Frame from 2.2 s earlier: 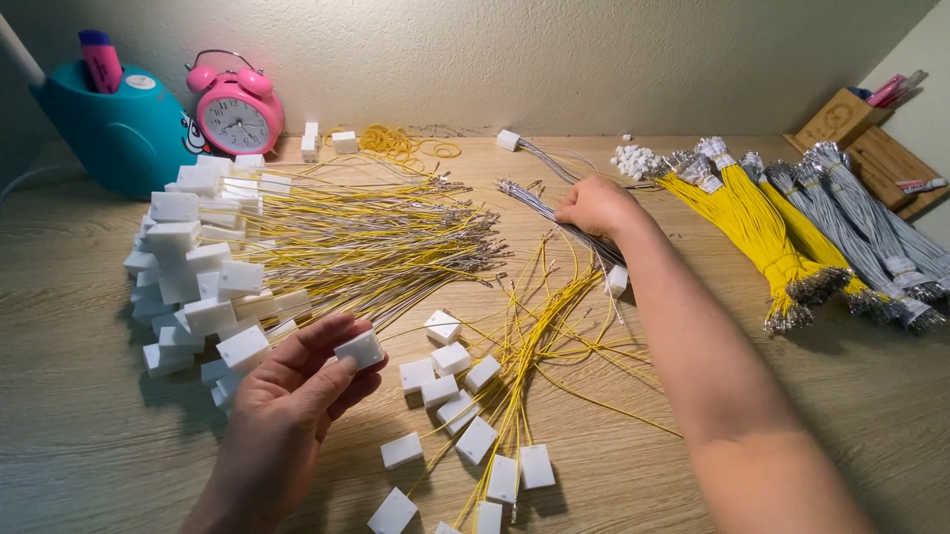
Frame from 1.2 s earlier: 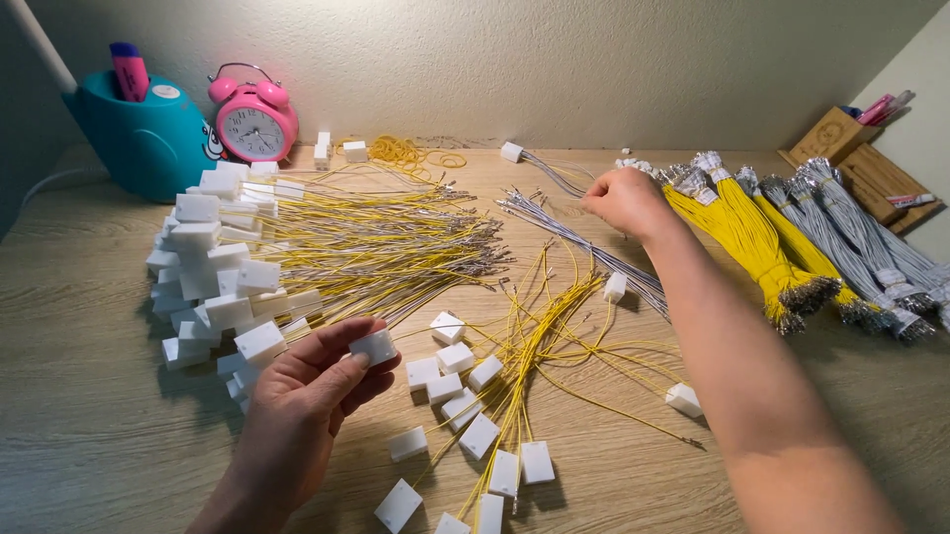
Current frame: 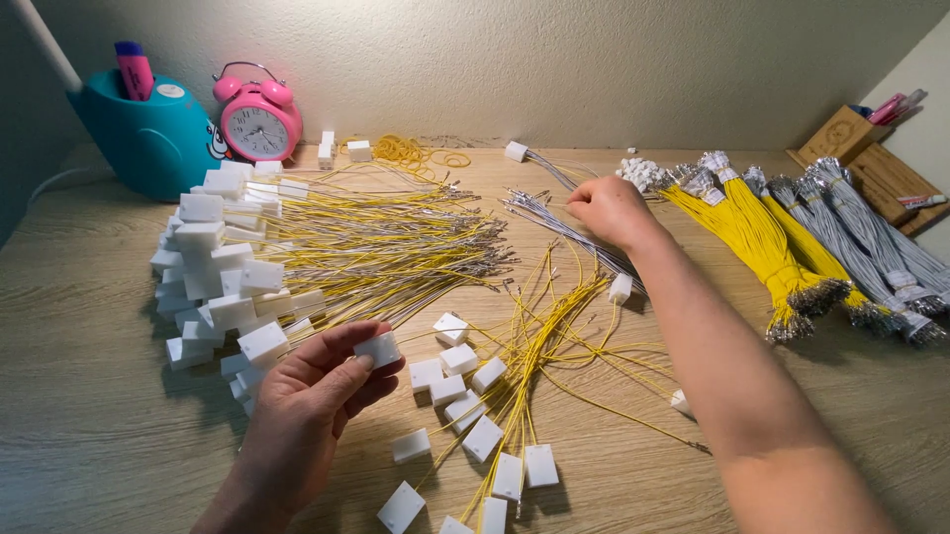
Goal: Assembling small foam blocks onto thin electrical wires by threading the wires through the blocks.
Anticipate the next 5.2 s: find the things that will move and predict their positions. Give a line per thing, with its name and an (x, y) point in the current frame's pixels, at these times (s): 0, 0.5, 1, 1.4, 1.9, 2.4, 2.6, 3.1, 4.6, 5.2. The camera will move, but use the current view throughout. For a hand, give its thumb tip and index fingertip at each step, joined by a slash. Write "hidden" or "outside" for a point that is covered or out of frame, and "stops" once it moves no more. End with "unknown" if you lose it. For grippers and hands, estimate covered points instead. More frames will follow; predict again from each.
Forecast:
white block with yellow wire: (378, 350) (377, 352) (354, 351) (359, 356) (364, 357) (372, 358) (368, 355) (372, 353) (372, 352) (344, 340)
thin gray wire: hidden (583, 190) (421, 309) (419, 332) (422, 327) (419, 331) (411, 330) (406, 330) (400, 332) (402, 318)
left hand: (366, 360)/(380, 330) (365, 361)/(379, 331) (357, 352)/(370, 318) (358, 356)/(370, 315) (359, 359)/(371, 316) (363, 356)/(374, 313) (361, 356)/(370, 312) (368, 355)/(377, 314) (362, 347)/(379, 313) (336, 328)/(349, 296)
right hand: (570, 208)/(568, 208) (575, 191)/(572, 200) (430, 312)/(430, 310) (432, 328)/(443, 338) (442, 323)/(451, 335) (433, 324)/(435, 331) (428, 324)/(423, 332) (412, 323)/(418, 330) (401, 326)/(402, 332) (415, 331)/(420, 345)

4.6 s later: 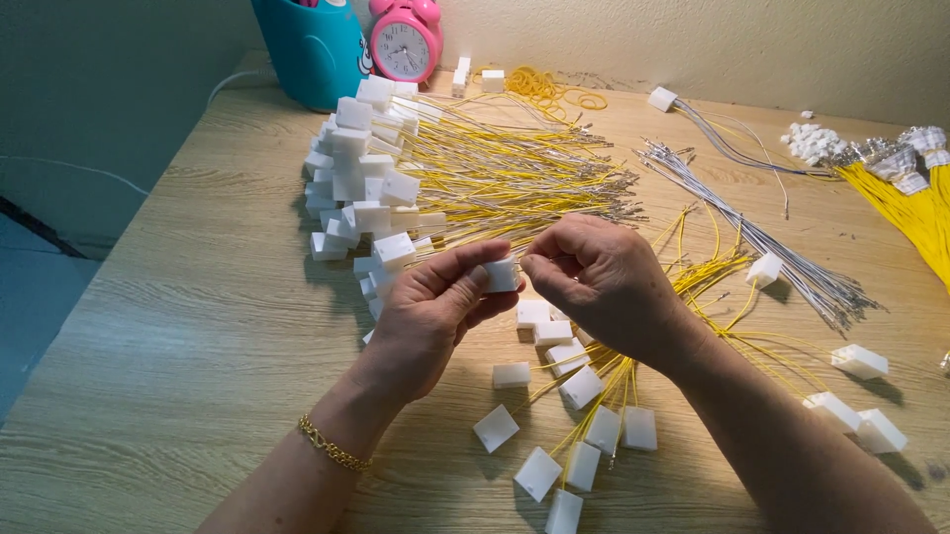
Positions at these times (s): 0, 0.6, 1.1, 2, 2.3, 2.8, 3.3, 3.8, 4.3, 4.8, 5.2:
white block with yellow wire: (500, 276) (479, 258) (363, 86) (386, 97) (396, 138) stops
white block with yellow wire: (572, 307) (572, 307) (572, 307) (572, 307) (572, 307) (572, 307) (572, 307) (628, 299) (642, 300) (566, 316) (505, 287)
thin gray wire: (524, 264) (527, 251) (498, 129) (520, 136) hidden hidden hidden hidden hidden hidden hidden
left hand: (483, 273)/(503, 242) (464, 248)/(479, 220) (336, 85)/(353, 78) (361, 106)/(366, 88) (483, 230)/(500, 206) (539, 332)/(562, 313) (538, 333)/(565, 307) (541, 331)/(570, 295) (554, 332)/(567, 294) (563, 337)/(569, 288) (481, 261)/(518, 263)
right hand: (526, 258)/(526, 264) (537, 267)/(537, 282) (627, 166)/(611, 177) (646, 171)/(638, 170) (652, 262)/(639, 262) (628, 299)/(626, 307) (628, 272)/(628, 287) (691, 259)/(685, 260) (680, 302)/(675, 283) (653, 297)/(635, 279) (642, 273)/(636, 263)

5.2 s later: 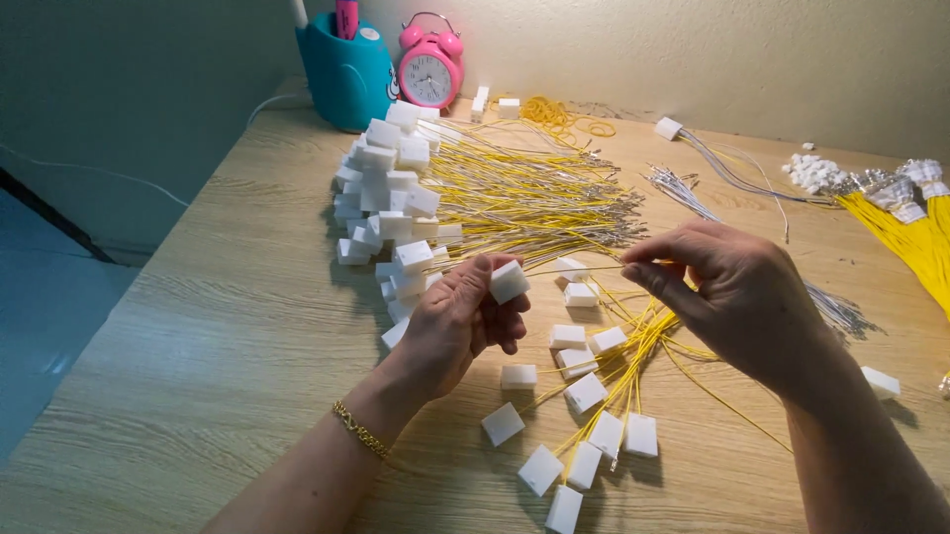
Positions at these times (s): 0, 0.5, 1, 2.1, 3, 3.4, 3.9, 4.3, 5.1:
white block with yellow wire: (508, 282) (529, 285) (524, 282) (498, 279) (506, 286) (503, 284) (508, 288) stops
thin gray wire: hidden hidden hidden (686, 198) (760, 130) (557, 275) (549, 278) (544, 286) (541, 285)
left hand: (487, 260)/(521, 264) (514, 289)/(530, 277) (505, 278)/(519, 260) (488, 278)/(492, 259) (491, 286)/(496, 264) (490, 284)/(495, 259) (495, 289)/(497, 263) (498, 293)/(501, 265) (502, 292)/(508, 260)
right hand: (632, 273)/(627, 264) (589, 289)/(583, 274) (599, 303)/(592, 291) (682, 202)/(684, 207) (771, 130)/(770, 137) (570, 277)/(576, 280) (565, 280)/(571, 284) (557, 291)/(562, 291) (547, 288)/(562, 296)

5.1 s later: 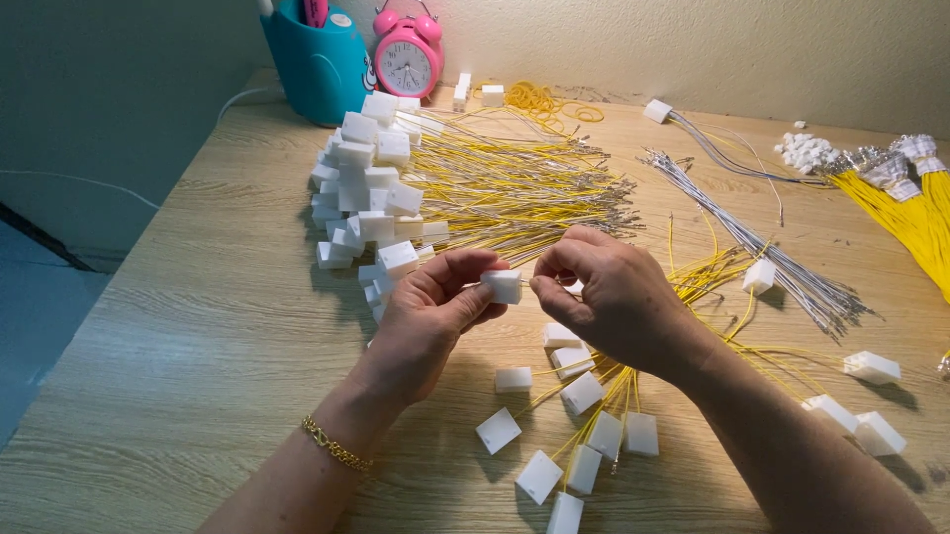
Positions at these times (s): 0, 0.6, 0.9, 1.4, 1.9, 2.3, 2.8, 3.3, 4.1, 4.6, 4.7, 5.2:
white block with yellow wire: (502, 286) (503, 281) (503, 283) (506, 283) (506, 282) (471, 249) (350, 121) (365, 159) (375, 157) stops
thin gray wire: (530, 279) (527, 273) (526, 274) (527, 274) (532, 272) (547, 243) (486, 147) (490, 169) hidden hidden hidden hidden
left hand: (490, 287)/(495, 254) (489, 281)/(490, 244) (491, 284)/(493, 249) (494, 284)/(493, 246) (492, 282)/(494, 243) (452, 251)/(452, 214) (365, 153)/(368, 128) (369, 171)/(357, 124) (548, 364)/(563, 338) (545, 388)/(565, 356) (545, 392)/(568, 359) (549, 332)/(571, 307)
right hand: (536, 281)/(552, 289) (533, 273)/(540, 278) (531, 273)/(537, 280) (534, 269)/(535, 275) (539, 267)/(539, 272) (611, 248)/(595, 255) (580, 159)/(584, 172) (592, 181)/(590, 171) (726, 324)/(719, 317) (630, 325)/(627, 318) (619, 327)/(618, 319) (684, 278)/(678, 280)

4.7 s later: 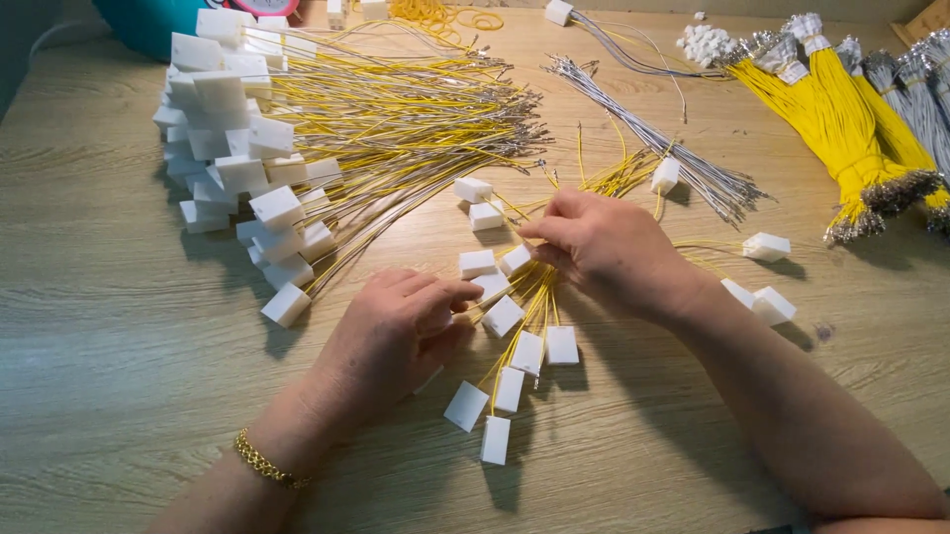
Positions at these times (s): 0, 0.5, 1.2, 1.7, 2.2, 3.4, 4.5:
white block with yellow wire: (472, 188) (472, 188) (478, 205) (489, 147) (399, 183) (366, 189) (376, 220)
left hand: (465, 330)/(482, 293) (457, 268)/(475, 238) (457, 220)/(483, 192) (486, 242)/(462, 197) (390, 165)/(396, 147) (335, 187)/(369, 171) (363, 219)/(383, 201)
right hand: (532, 252)/(531, 244) (591, 191)/(586, 194) (531, 193)/(541, 193) (525, 151)/(528, 153) (559, 123)/(552, 121) (627, 96)/(614, 87) (608, 82)/(602, 99)

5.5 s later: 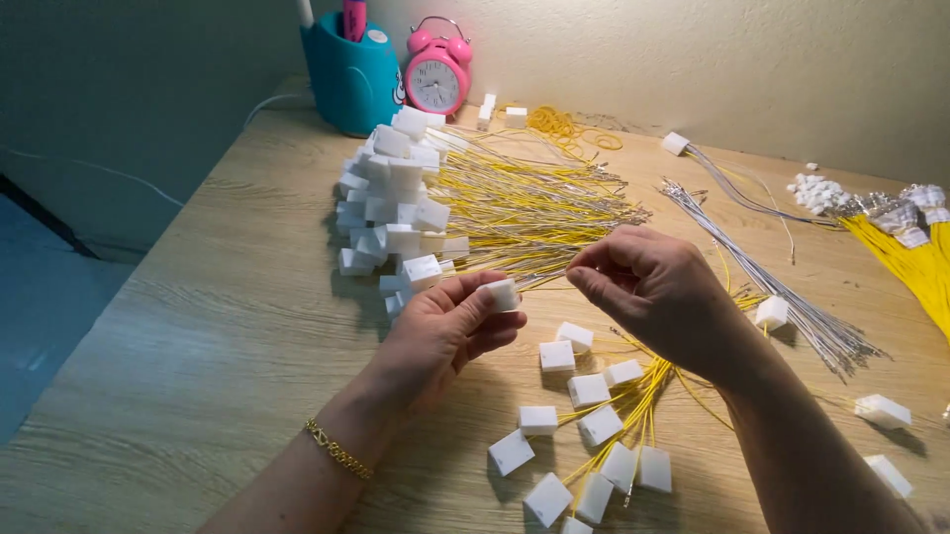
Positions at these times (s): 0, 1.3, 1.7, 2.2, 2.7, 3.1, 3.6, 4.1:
white block with yellow wire: (500, 295) (506, 301) (507, 301) (508, 303) (512, 309) (507, 308) (491, 286) (409, 314)
thin gray wire: (558, 276) (540, 293) (536, 294) (531, 296) (534, 301) (530, 300) (532, 286) (528, 272)
left hand: (493, 291)/(506, 281) (499, 297)/(514, 287) (497, 293)/(513, 284) (501, 297)/(515, 287) (509, 300)/(524, 290) (506, 301)/(520, 289) (483, 279)/(497, 264) (411, 316)/(419, 297)
right hand: (573, 277)/(573, 279) (552, 295)/(554, 298) (551, 294)/(550, 298) (542, 295)/(550, 300) (542, 297)/(549, 301) (541, 295)/(551, 304) (558, 287)/(552, 299) (615, 247)/(610, 247)

